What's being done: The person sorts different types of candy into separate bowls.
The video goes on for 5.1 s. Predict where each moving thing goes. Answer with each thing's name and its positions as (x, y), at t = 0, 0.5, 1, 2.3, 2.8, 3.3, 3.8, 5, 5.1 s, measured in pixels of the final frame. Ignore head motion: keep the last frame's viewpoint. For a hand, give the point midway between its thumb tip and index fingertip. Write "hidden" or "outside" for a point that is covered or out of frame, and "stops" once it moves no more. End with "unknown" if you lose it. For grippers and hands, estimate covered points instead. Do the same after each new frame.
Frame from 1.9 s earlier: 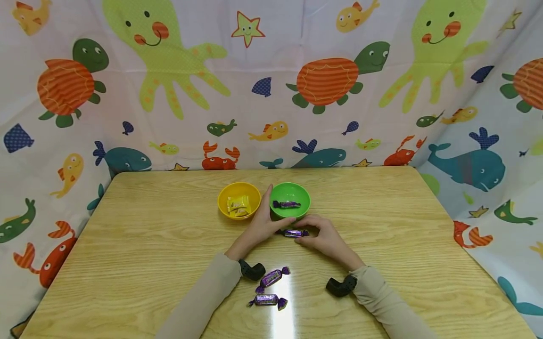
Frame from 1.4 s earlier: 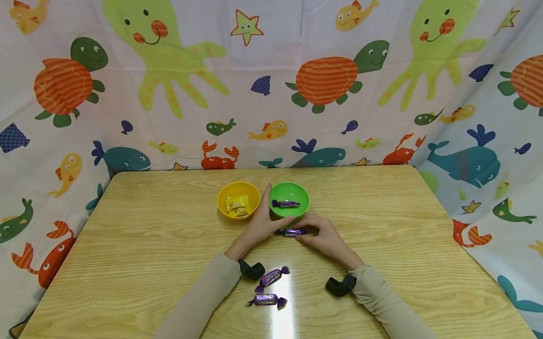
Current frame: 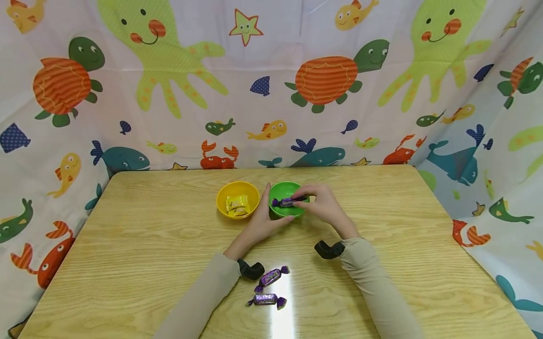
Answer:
purple wrapped candy: (271, 277) (271, 277) (271, 277) (271, 277) (271, 277) (271, 275) (272, 274) (284, 199) (284, 201)
right hand: (294, 200) (291, 207) (289, 207) (273, 256) (270, 272) (273, 276) (275, 273) (286, 198) (287, 200)

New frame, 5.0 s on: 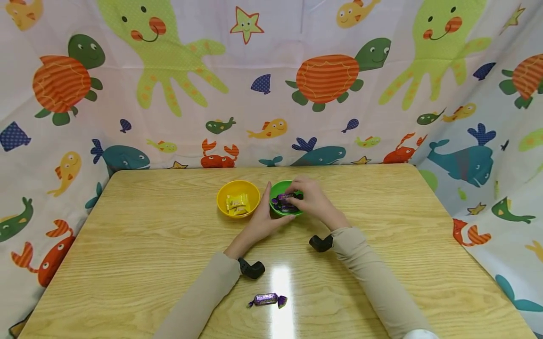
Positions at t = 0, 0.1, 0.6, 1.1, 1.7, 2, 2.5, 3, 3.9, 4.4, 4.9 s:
purple wrapped candy: (266, 299) (266, 299) (266, 299) (266, 299) (266, 299) (266, 299) (266, 299) (265, 299) (266, 297) (266, 287) (276, 228)
right hand: (287, 197) (288, 199) (289, 201) (285, 200) (276, 245) (274, 274) (269, 299) (268, 300) (268, 298) (269, 287) (279, 229)

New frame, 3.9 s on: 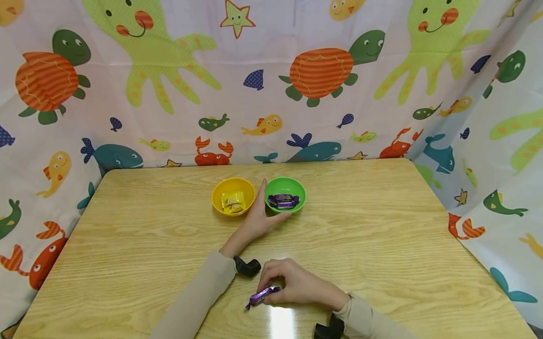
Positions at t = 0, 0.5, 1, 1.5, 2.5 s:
purple wrapped candy: (261, 295) (261, 286) (270, 227) (279, 198) (281, 198)
right hand: (263, 296) (264, 286) (274, 227) (284, 199) (286, 202)

